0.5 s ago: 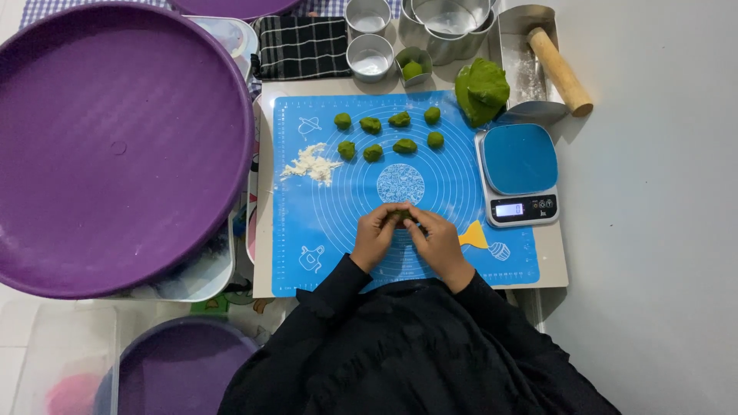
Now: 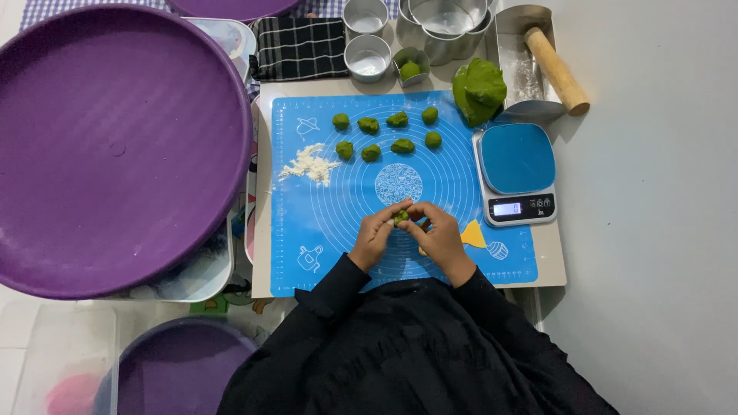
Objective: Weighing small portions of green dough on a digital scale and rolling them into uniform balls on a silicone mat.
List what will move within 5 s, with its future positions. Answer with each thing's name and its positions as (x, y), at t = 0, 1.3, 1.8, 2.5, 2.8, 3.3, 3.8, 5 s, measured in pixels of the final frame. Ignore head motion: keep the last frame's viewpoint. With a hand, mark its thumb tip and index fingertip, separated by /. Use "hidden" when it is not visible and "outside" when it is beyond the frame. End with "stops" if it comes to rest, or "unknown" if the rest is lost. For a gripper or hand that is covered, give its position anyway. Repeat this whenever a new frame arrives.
left hand: (391, 217)/(412, 200) (402, 222)/(414, 200) (396, 211)/(402, 196) (400, 218)/(405, 191) (405, 222)/(403, 194) (388, 210)/(399, 194) (397, 216)/(401, 196) (408, 220)/(404, 198)
right hand: (397, 222)/(403, 210) (395, 220)/(402, 216) (400, 216)/(399, 204) (407, 215)/(411, 203) (411, 212)/(406, 204) (397, 224)/(398, 204) (399, 221)/(399, 208) (403, 225)/(400, 204)

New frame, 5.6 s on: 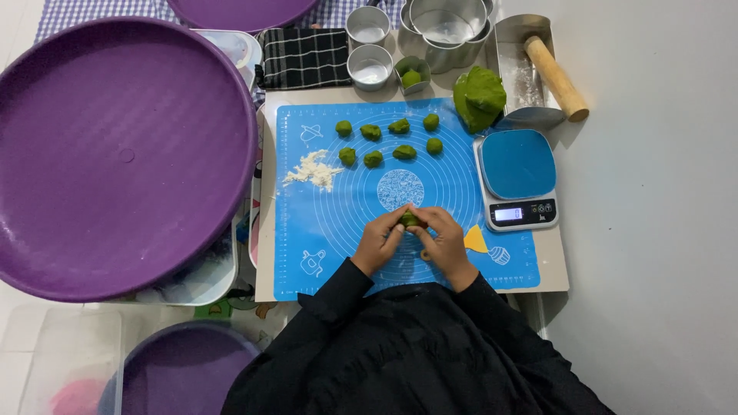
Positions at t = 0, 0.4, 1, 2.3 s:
small green dough ball: (408, 219) (409, 217) (406, 216) (438, 173)
right hand: (409, 225)/(411, 206) (415, 222)/(414, 205) (408, 221)/(411, 215) (438, 150)/(445, 135)

